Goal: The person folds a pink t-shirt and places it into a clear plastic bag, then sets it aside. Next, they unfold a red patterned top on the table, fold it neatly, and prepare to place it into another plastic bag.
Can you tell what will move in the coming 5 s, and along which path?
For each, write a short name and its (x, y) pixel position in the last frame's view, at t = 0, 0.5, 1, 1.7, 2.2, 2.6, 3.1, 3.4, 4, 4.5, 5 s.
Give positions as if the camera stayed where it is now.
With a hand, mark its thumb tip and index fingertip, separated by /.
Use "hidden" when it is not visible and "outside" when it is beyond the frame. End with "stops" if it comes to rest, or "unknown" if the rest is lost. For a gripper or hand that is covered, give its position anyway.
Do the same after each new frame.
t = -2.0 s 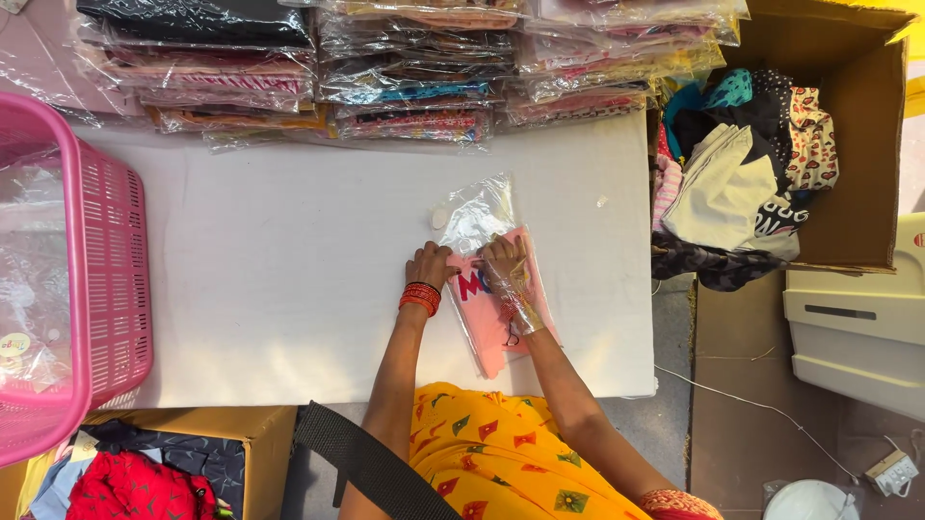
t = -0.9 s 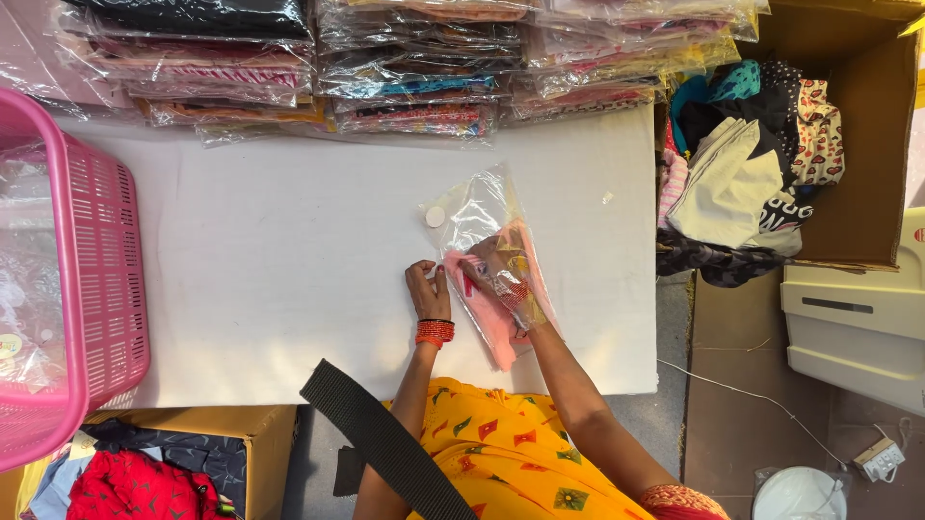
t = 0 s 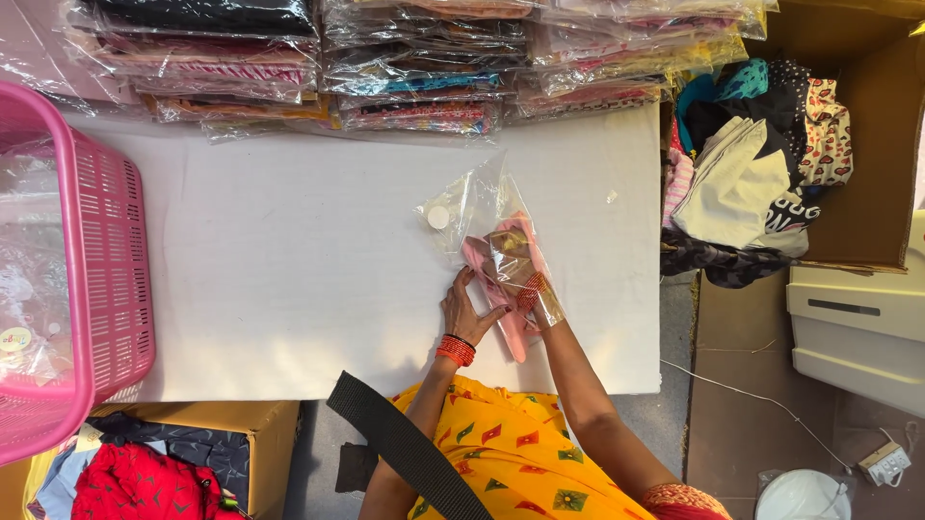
clear plastic bag: (490, 240) (496, 246) (500, 246) (499, 249) (501, 252) (500, 253) (488, 259) (493, 254) (492, 258) (489, 260) (497, 255)
left hand: (507, 309)/(466, 266) (457, 268)/(436, 249) (454, 247)/(462, 238) (455, 263)/(448, 245) (457, 265)/(466, 250) (452, 258)/(464, 250) (435, 261)/(437, 253) (438, 256)/(447, 239) (448, 251)/(453, 248) (440, 246)/(443, 241) (458, 278)/(438, 257)
right hand: (484, 268)/(473, 248) (499, 278)/(476, 258) (485, 279)/(484, 262) (467, 269)/(485, 248) (473, 279)/(474, 260) stops

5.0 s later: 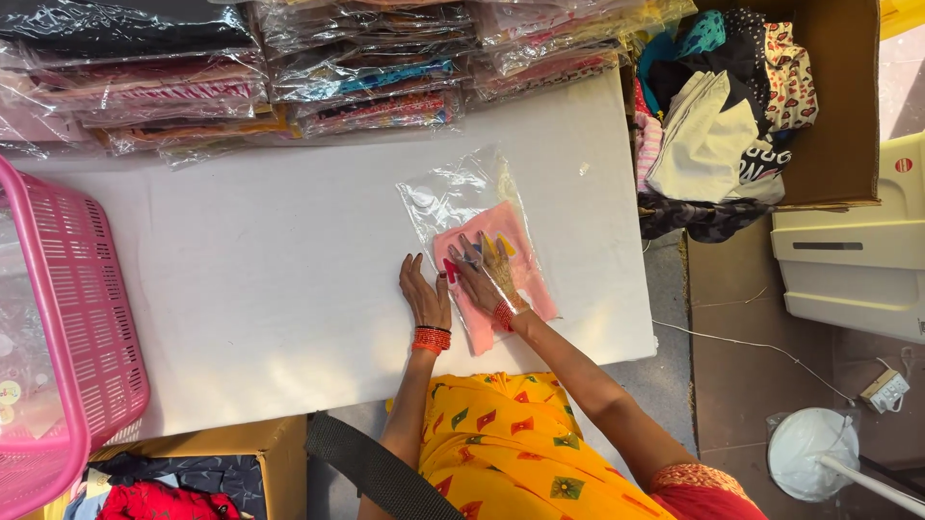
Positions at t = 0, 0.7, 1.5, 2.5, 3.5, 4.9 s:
pink t-shirt with MOM print: (491, 272) (489, 247) (478, 207) (485, 209) (471, 291) (105, 303)
clear plastic bag: (477, 246) (483, 233) (482, 220) (489, 230) (473, 300) (95, 306)
left hand: (442, 274)/(419, 257) (489, 326)/(501, 299) (491, 305)/(497, 291) (455, 277)/(427, 259) (425, 331)/(427, 299) (105, 315)/(70, 280)
right hand: (459, 279)/(450, 249) (463, 287)/(463, 251) (461, 230)/(453, 200) (537, 238)/(556, 220) (533, 313)/(528, 295) (374, 291)/(375, 257)

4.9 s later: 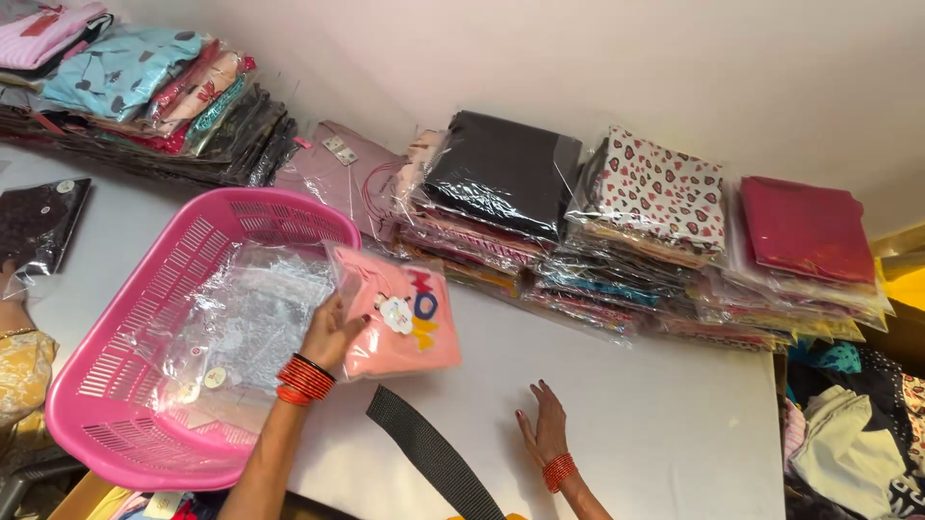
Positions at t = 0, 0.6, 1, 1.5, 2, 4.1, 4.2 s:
pink t-shirt with MOM print: (396, 313) (365, 133) (355, 171) (352, 163) (360, 154) stops
clear plastic bag: (390, 312) (360, 126) (350, 166) (352, 158) stops
left hand: (367, 320)/(364, 287) (346, 127)/(343, 110) (320, 166)/(298, 143) (362, 152)/(355, 129) (409, 235)/(407, 226) outside/(182, 498) (225, 509)/(215, 482)
right hand: (519, 410)/(534, 384) (502, 362)/(528, 352) (504, 361)/(531, 350) (504, 356)/(532, 349) (526, 374)/(550, 365) outside/(666, 515) outside/(665, 514)

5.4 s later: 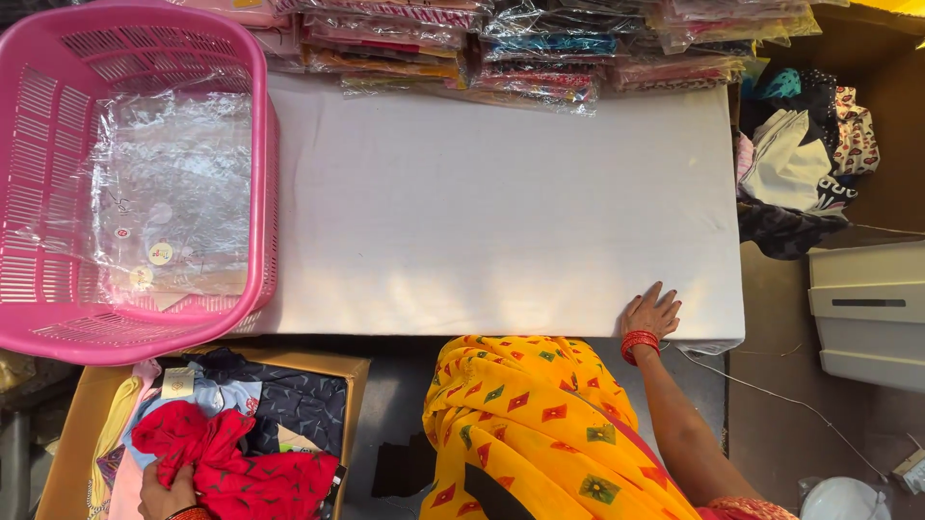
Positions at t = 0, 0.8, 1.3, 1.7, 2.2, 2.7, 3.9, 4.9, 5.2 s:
red patterned sleeveless top: (231, 462) (534, 235) (579, 251) (574, 243) (594, 219) (609, 198) (577, 221) (581, 212) (582, 206)
left hand: (185, 468)/(166, 457) (512, 262)/(495, 194) (540, 268)/(529, 233) (533, 286)/(536, 267) (412, 270)/(403, 266) (412, 190)/(398, 185) (385, 284)/(371, 265) (399, 173)/(399, 144) (397, 168)/(400, 160)
right hand: (637, 295)/(661, 279) (609, 246)/(582, 231) (675, 265)/(642, 259) (664, 234)/(653, 222) (758, 259)/(745, 260) (693, 240)/(703, 222) (693, 282)/(684, 265) (693, 167)/(714, 140) (696, 147)/(697, 125)

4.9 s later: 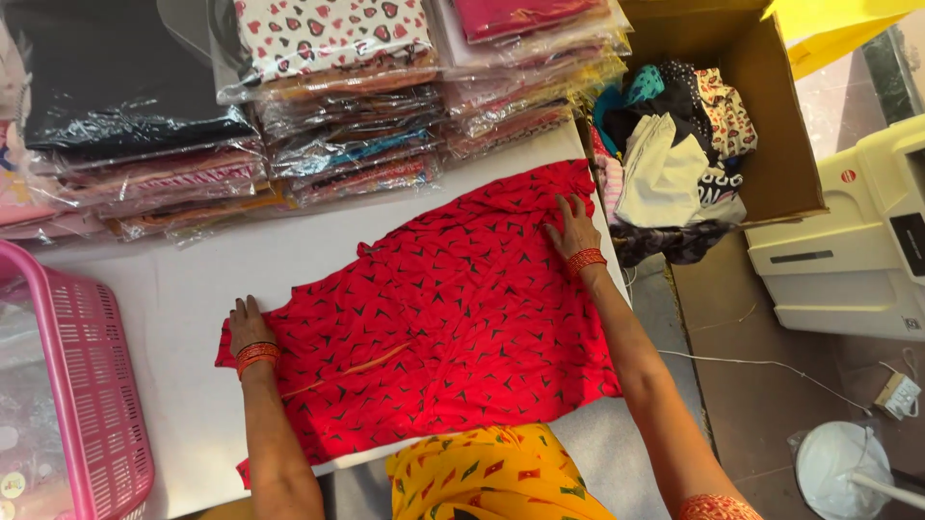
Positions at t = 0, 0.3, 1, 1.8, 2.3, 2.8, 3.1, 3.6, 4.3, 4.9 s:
red patterned sleeveless top: (441, 325) (448, 312) (452, 276) (454, 303) (438, 304) (440, 299) (442, 303) (447, 310) (452, 305) (456, 304)
left hand: (259, 325)/(249, 297) (260, 317)/(261, 305) (256, 277)/(230, 252) (290, 420)/(254, 391) (333, 430)/(318, 403) (283, 451)/(283, 445) (389, 428)/(383, 407) (442, 417)/(447, 407) (406, 356)/(397, 341) (352, 384)/(326, 362)
right hand: (551, 226)/(560, 196) (556, 193)/(551, 171) (546, 148)/(561, 115) (490, 421)/(471, 396) (567, 397)/(569, 377) (628, 379)/(639, 371) (625, 369)/(630, 369) (637, 383)/(631, 379) (622, 288)/(628, 277) (630, 244)/(639, 252)

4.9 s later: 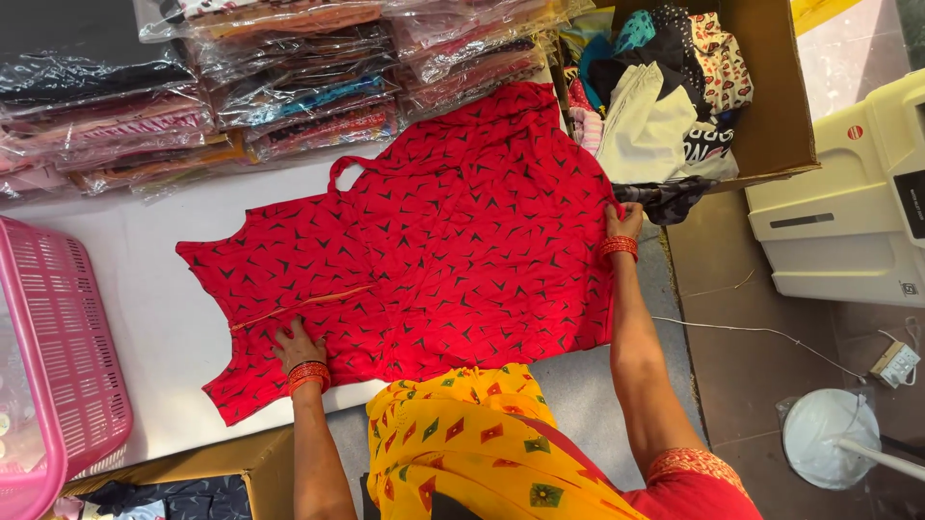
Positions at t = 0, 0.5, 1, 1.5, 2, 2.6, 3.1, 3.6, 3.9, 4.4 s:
red patterned sleeveless top: (426, 260) (421, 255) (427, 246) (429, 240) (418, 245) (416, 268) (413, 261) (411, 267) stops
left hand: (323, 339)/(296, 317) (286, 285)/(266, 262) (266, 238)/(249, 215) (263, 239)/(243, 222) (284, 300)/(251, 284) (270, 388)/(235, 388) (286, 401)/(251, 406) (331, 406)/(325, 395) (326, 402)/(323, 397) (329, 396)/(326, 388)
right hand: (611, 197)/(621, 205) (552, 127)/(573, 95) (541, 119)/(553, 74) (557, 89)/(572, 58) (569, 160)/(580, 132) (622, 314)/(640, 306) (631, 336)/(607, 327) (578, 328)/(558, 316) (603, 343)/(585, 330) (623, 340)/(619, 322)

